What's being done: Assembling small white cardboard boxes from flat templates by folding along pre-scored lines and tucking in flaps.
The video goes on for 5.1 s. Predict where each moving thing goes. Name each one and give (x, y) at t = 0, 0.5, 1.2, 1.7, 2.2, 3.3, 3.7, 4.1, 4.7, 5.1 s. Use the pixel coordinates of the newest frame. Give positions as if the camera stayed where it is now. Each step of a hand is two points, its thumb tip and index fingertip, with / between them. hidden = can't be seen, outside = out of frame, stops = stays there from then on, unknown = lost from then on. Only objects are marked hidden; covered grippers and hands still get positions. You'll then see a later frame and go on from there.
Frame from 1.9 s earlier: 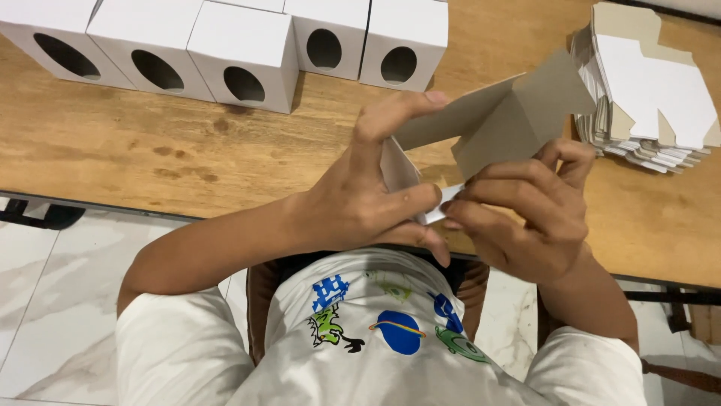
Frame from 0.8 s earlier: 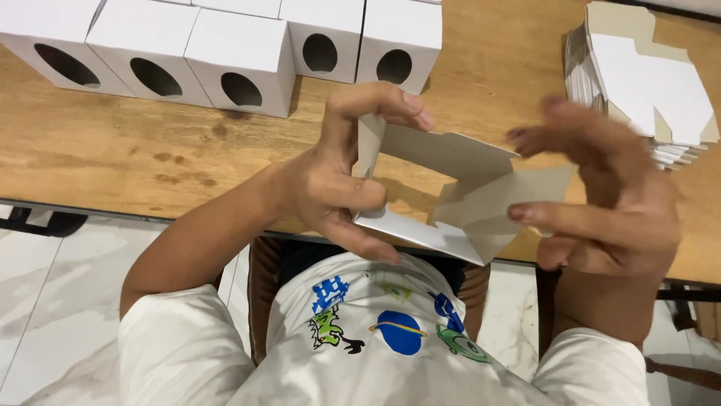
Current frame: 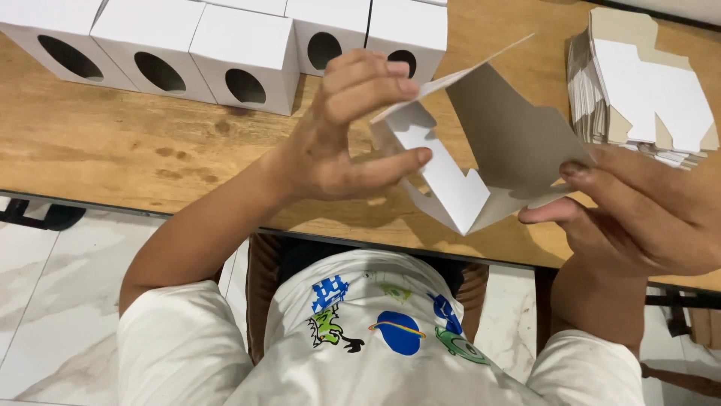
white cardboard box with oval window: (473, 152) (460, 159) (459, 172) (457, 171) (446, 141) (452, 108) (491, 113) (476, 159) (473, 161) (481, 169)
left hand: (422, 150)/(425, 150) (421, 181)/(408, 77) (404, 226)/(408, 188) (419, 194)/(410, 189) (413, 163)/(398, 161) (418, 151)/(404, 153) (425, 208)/(419, 156) (432, 184)/(446, 184) (426, 172)/(416, 190) (435, 208)/(429, 209)
right hand: (525, 201)/(580, 171) (518, 209)/(563, 166) (515, 211)/(559, 204) (496, 244)/(478, 174) (479, 197)/(465, 188) (521, 153)/(522, 128) (497, 152)/(484, 162) (520, 187)/(514, 189) (511, 183)/(499, 195) (508, 188)/(499, 202)

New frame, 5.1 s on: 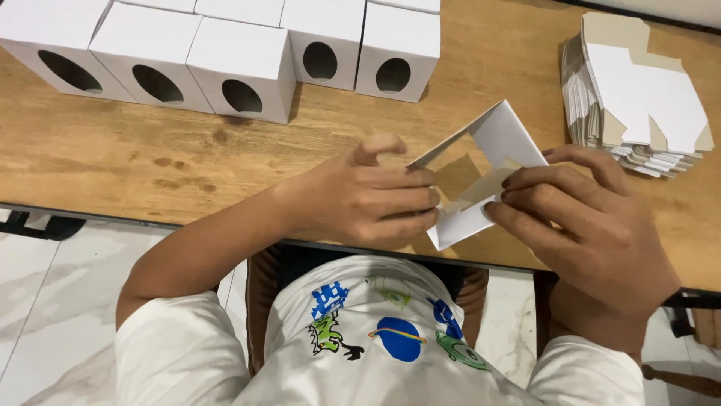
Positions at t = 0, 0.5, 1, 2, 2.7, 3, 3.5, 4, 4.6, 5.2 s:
white cardboard box with oval window: (473, 175) (461, 156) (485, 134) (439, 156) (422, 162) (432, 131) (434, 157) (435, 150) (432, 139) (460, 81)
left hand: (428, 214)/(422, 215) (426, 215)/(420, 216) (433, 208)/(431, 188) (397, 201)/(385, 142) (406, 158)/(423, 130) (418, 151)/(423, 134) (435, 172)/(431, 142) (426, 164)/(427, 158) (422, 147)/(419, 137) (419, 136)/(385, 87)
right hand: (501, 193)/(492, 207) (488, 184)/(483, 191) (502, 162)/(498, 179) (653, 193)/(638, 132) (461, 197)/(468, 106) (470, 147)/(507, 80) (428, 166)/(443, 152) (454, 147)/(457, 154) (478, 126)/(478, 131) (529, 87)/(540, 88)

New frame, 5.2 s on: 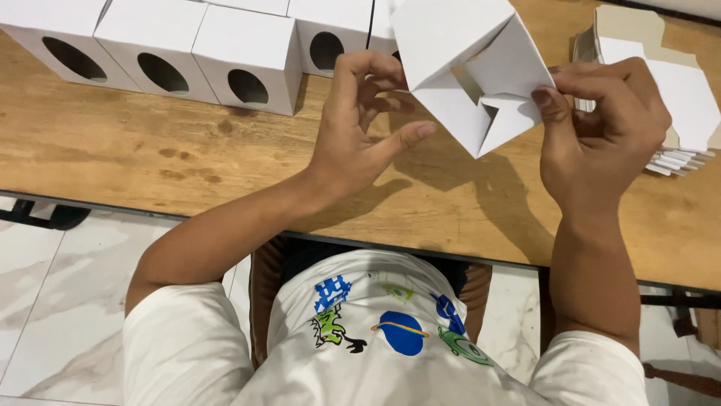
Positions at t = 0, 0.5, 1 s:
white cardboard box with oval window: (473, 70) (457, 71) (463, 75)
left hand: (430, 127)/(395, 75) (425, 123)/(384, 74) (422, 130)/(393, 91)
right hand: (544, 77)/(555, 79) (502, 104)/(532, 107) (484, 119)/(527, 104)

